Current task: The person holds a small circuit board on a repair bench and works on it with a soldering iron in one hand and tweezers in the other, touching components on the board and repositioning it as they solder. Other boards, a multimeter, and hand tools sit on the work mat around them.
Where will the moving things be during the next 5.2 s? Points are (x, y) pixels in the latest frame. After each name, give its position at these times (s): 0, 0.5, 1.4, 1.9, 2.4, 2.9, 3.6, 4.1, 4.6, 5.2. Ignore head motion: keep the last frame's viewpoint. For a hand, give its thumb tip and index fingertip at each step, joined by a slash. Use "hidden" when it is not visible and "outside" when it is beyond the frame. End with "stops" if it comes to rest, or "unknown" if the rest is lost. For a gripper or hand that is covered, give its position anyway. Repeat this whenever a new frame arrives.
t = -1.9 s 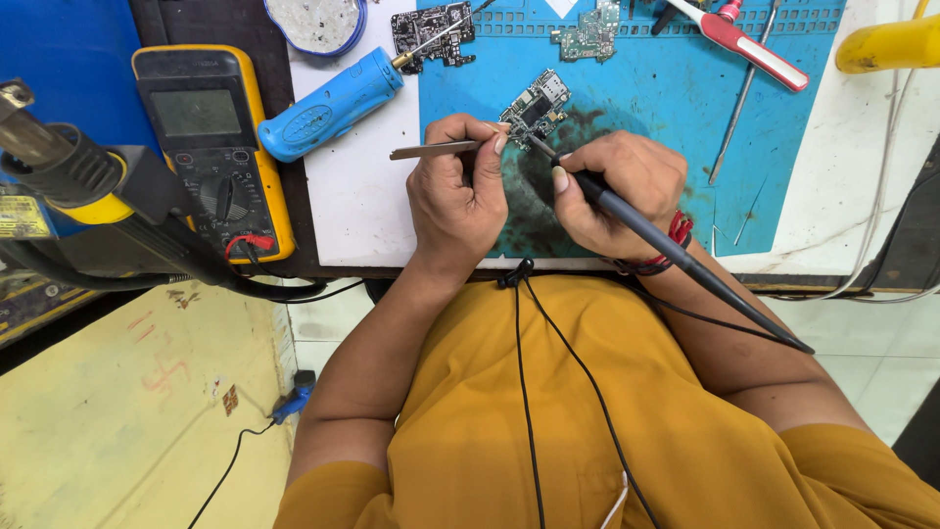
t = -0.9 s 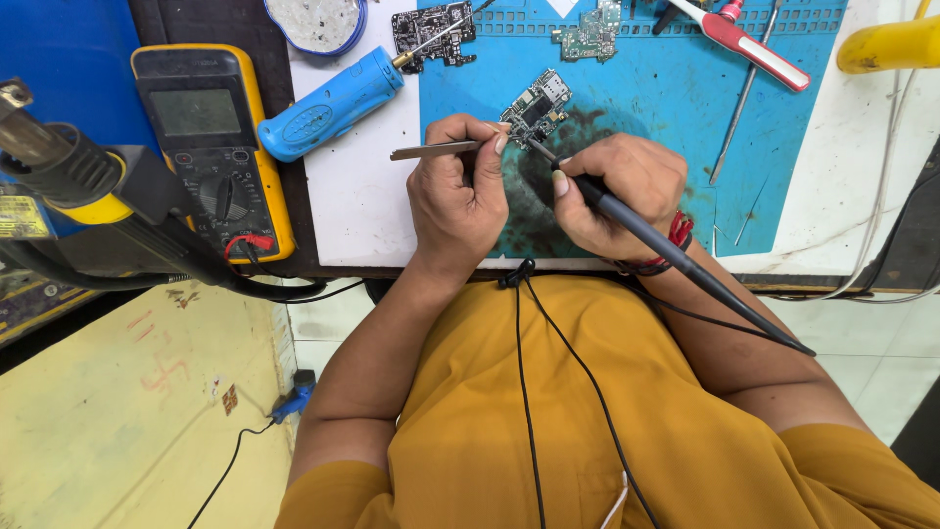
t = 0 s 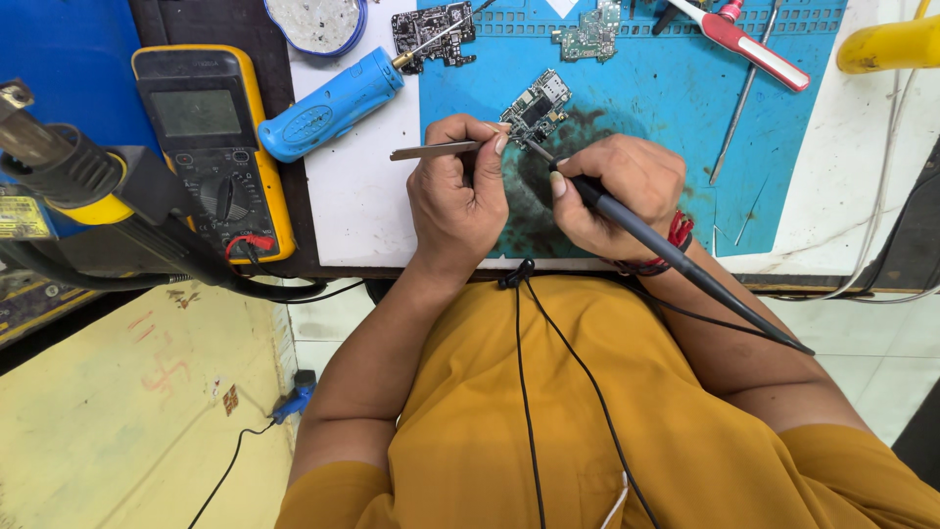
small black circuit board with silver sockets: (535, 107) (534, 108) (534, 108) (533, 106) (519, 100) (510, 110) (513, 112) (517, 124) stops
dark grey corded soldering iron: (661, 245) (661, 245) (660, 245) (651, 235) (566, 190) (585, 195) (670, 215) (681, 225) stops
metal tweezers: (446, 148) (446, 149) (446, 149) (444, 146) (441, 130) (427, 126) (451, 141) (464, 160) stops
left hand: (499, 135)/(482, 130) (501, 135)/(483, 130) (500, 135)/(483, 129) (496, 130)/(480, 125) (488, 122)/(472, 117) (481, 120)/(468, 113) (497, 133)/(484, 126) (510, 148)/(497, 141) stops
right hand: (557, 172)/(571, 167) (561, 171)/(573, 164) (561, 168)/(575, 165) (564, 153)/(572, 137) (543, 153)/(530, 115) (533, 152)/(541, 103) (579, 142)/(584, 143) (581, 164)/(590, 167) stops

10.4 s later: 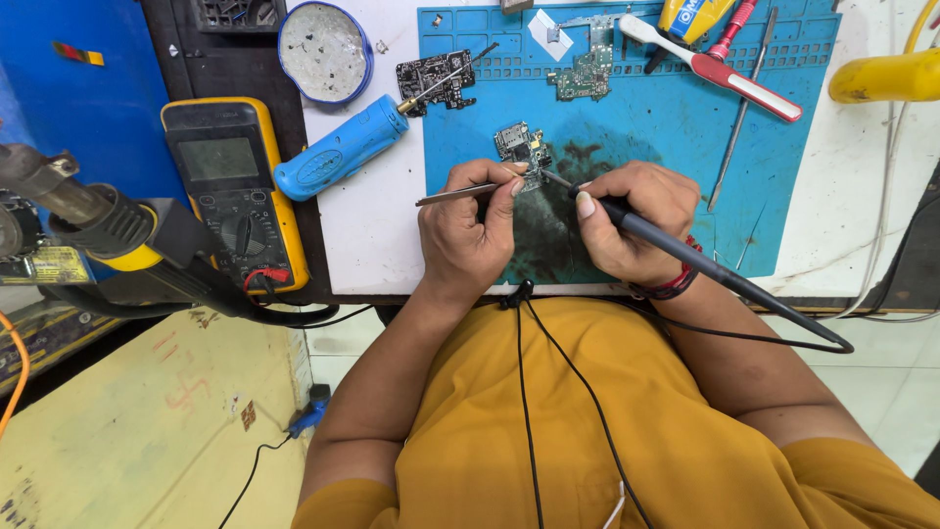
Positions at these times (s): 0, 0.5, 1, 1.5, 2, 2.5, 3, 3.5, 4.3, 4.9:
small black circuit board with silver sockets: (521, 154) (521, 154) (520, 153) (523, 151) (519, 160) (516, 173) (522, 173) (524, 174) stops
dark grey corded soldering iron: (684, 254) (681, 254) (678, 251) (584, 213) (561, 212) (562, 213) (608, 227) (660, 232) (669, 241) (668, 241)
metal tweezers: (468, 191) (467, 191) (464, 189) (446, 182) (433, 182) (431, 184) (440, 182) (447, 185) (464, 188) (464, 188)
left hand: (513, 178)/(501, 172) (514, 177)/(501, 171) (513, 176)/(500, 170) (492, 170)/(477, 161) (481, 168)/(465, 163) (483, 170)/(467, 165) (492, 172)/(478, 160) (500, 175)/(485, 165) (509, 175)/(495, 169) (510, 175)/(497, 169)
right hand: (583, 191)/(593, 193) (581, 191)/(592, 192) (585, 187)/(595, 182) (532, 188)/(556, 142) (536, 187)/(532, 137) (554, 190)/(532, 146) (556, 174)/(570, 133) (562, 179)/(586, 161) (572, 182)/(581, 183) (573, 183)/(582, 184)

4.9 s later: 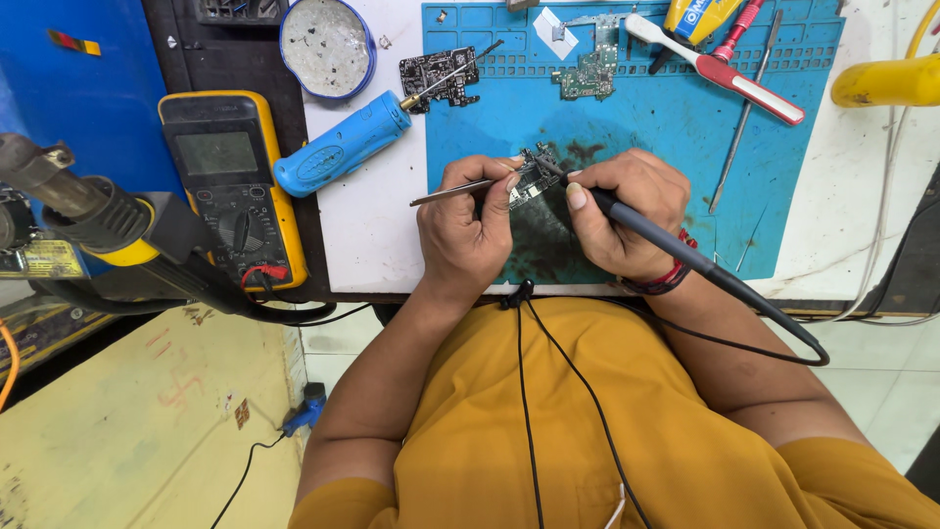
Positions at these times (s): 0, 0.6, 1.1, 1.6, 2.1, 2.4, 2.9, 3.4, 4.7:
right hand: (575, 183)/(584, 184) (577, 184)/(584, 184) (585, 177)/(592, 165) (578, 186)/(589, 184) stops

